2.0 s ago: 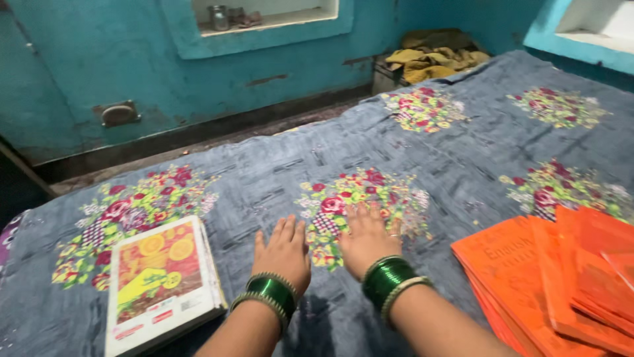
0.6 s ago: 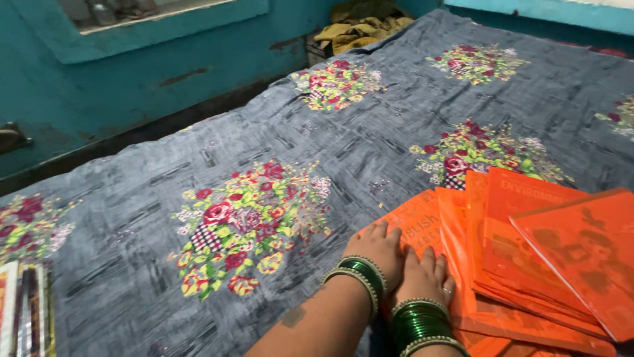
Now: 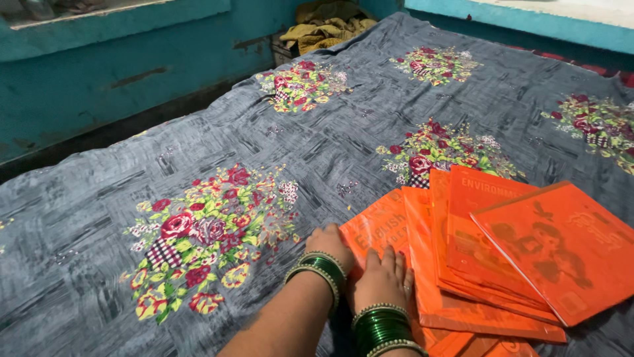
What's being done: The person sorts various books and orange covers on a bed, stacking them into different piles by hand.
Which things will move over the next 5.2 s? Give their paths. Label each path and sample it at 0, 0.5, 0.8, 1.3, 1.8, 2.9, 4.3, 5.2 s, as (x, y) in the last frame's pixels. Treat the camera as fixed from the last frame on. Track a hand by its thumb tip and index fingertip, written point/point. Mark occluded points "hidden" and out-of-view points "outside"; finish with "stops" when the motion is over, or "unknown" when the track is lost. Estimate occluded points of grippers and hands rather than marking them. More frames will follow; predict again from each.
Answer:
orange-covered English book: (391, 253) (389, 251) (380, 227) (320, 223) (249, 258) (91, 295) (77, 305) (77, 305)
left hand: (350, 248)/(333, 233) (349, 222)/(343, 222) (342, 168)/(344, 177) (243, 186)/(246, 193) (157, 216)/(157, 229) (20, 314)/outside (91, 335)/(79, 308) (337, 253)/(334, 237)
right hand: (356, 278)/(374, 252) (341, 252)/(374, 225) (351, 226)/(368, 198) (331, 197)/(322, 182) (271, 250)/(263, 241) (88, 277)/(118, 248) (100, 335)/(104, 301) (334, 260)/(360, 229)

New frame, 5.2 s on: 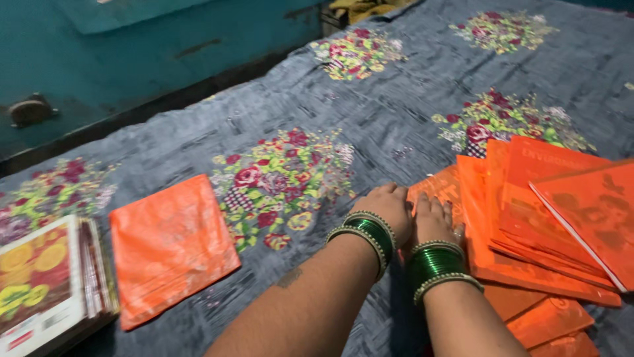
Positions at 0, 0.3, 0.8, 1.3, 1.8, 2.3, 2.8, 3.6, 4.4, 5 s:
orange-covered Right Click book: (458, 243) (458, 243) (464, 244) (466, 248) (457, 244) (392, 151) (353, 155) (287, 217) (182, 225) (185, 230)
left hand: (409, 206)/(403, 194) (434, 206)/(424, 201) (431, 203)/(420, 196) (419, 198)/(410, 184) (403, 179)/(408, 168) (359, 94)/(363, 84) (306, 133)/(289, 110) (219, 194)/(224, 195) (132, 225)/(101, 216) (141, 236)/(116, 226)
right hand: (399, 217)/(425, 191) (411, 231)/(430, 205) (410, 232)/(436, 204) (407, 228)/(436, 199) (401, 207)/(428, 175) (391, 182)/(395, 153) (355, 163)/(343, 161) (306, 201)/(298, 196) (188, 208)/(200, 193) (186, 216)/(211, 198)

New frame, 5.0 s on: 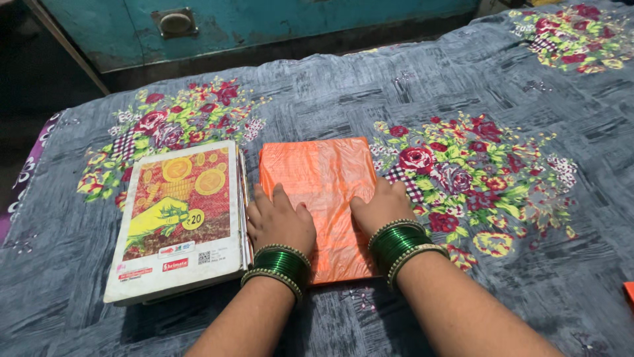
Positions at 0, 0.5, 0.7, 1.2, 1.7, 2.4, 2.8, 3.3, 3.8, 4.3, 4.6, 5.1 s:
left hand: (301, 208)/(276, 187) (325, 208)/(307, 184) (327, 209)/(309, 184) (326, 209)/(307, 184) (336, 214)/(320, 187) outside outside outside outside outside outside outside
right hand: (355, 201)/(382, 186) (340, 204)/(347, 173) (335, 208)/(339, 179) (334, 209)/(340, 181) (349, 210)/(357, 181) outside outside outside outside outside outside outside

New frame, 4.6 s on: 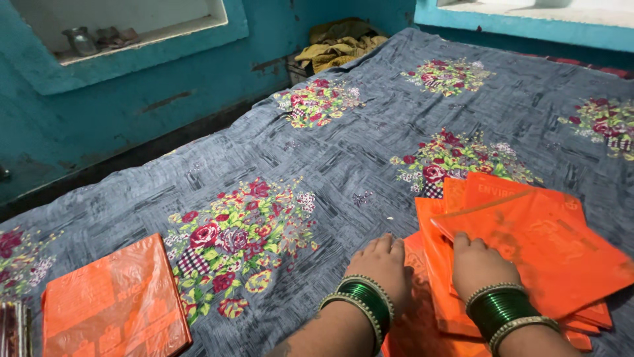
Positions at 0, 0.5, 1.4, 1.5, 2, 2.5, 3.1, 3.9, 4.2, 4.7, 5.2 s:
orange-covered book with cartoon figure: (530, 253) (397, 201) (348, 237) (330, 237) (307, 260) (296, 263) (248, 250) (98, 302) (98, 308) (104, 309) (103, 315)
left hand: (409, 271)/(397, 239) (356, 218)/(354, 243) (302, 228)/(307, 218) (286, 236)/(290, 222) (265, 266)/(265, 251) (254, 270)/(253, 256) (199, 262)/(200, 247) (26, 333)/(20, 318) (21, 341)/(4, 320) (40, 338)/(11, 319) (60, 324)/(33, 308)
right hand: (465, 265)/(465, 240) (405, 192)/(409, 172) (439, 229)/(428, 230) (417, 237)/(410, 237) (358, 269)/(360, 274) (325, 261)/(348, 261) (286, 233)/(293, 232) (124, 276)/(136, 268) (124, 282)/(136, 281) (121, 285)/(138, 275) (93, 304)/(113, 269)

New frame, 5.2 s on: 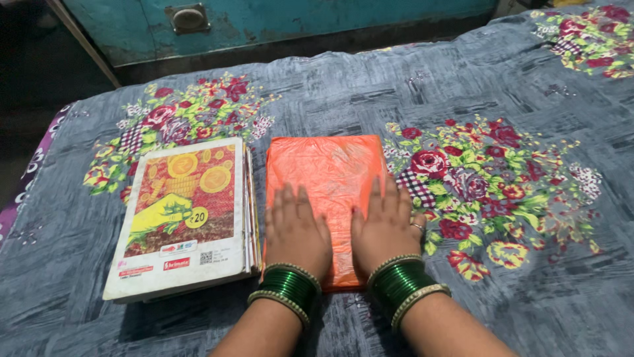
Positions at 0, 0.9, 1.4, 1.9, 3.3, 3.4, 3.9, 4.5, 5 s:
left hand: (320, 215)/(297, 185) (329, 224)/(307, 194) (417, 256)/(390, 219) outside outside outside outside outside outside
right hand: (355, 209)/(379, 178) (349, 221)/(362, 187) (485, 276)/(512, 231) outside outside outside outside outside outside

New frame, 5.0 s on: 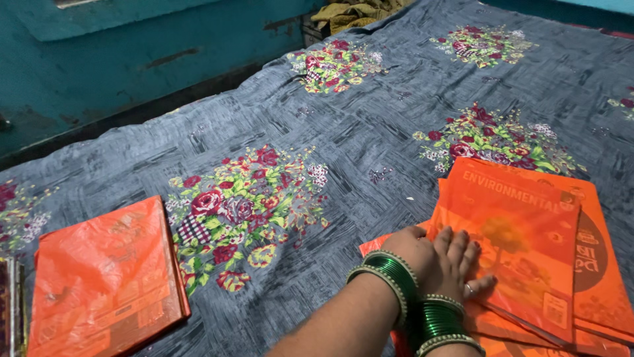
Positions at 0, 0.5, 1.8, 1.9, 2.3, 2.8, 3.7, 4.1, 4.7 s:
orange-covered Environmental book: (507, 243) (426, 235) (284, 168) (277, 180) (272, 191) (245, 227) (207, 259) (126, 273) (128, 271)
left hand: (428, 245)/(422, 234) (368, 220)/(369, 226) (187, 275)/(186, 227) (182, 286)/(179, 237) (184, 283)/(177, 243) (129, 248)/(121, 238) (62, 274)/(76, 271) (13, 288)/outside (24, 293)/outside
right hand: (414, 252)/(459, 224) (349, 252)/(372, 228) (225, 199)/(231, 208) (236, 200)/(241, 214) (241, 192)/(237, 202) (198, 207)/(180, 218) (182, 237)/(180, 232) (94, 253)/(119, 234) (86, 261)/(126, 229)

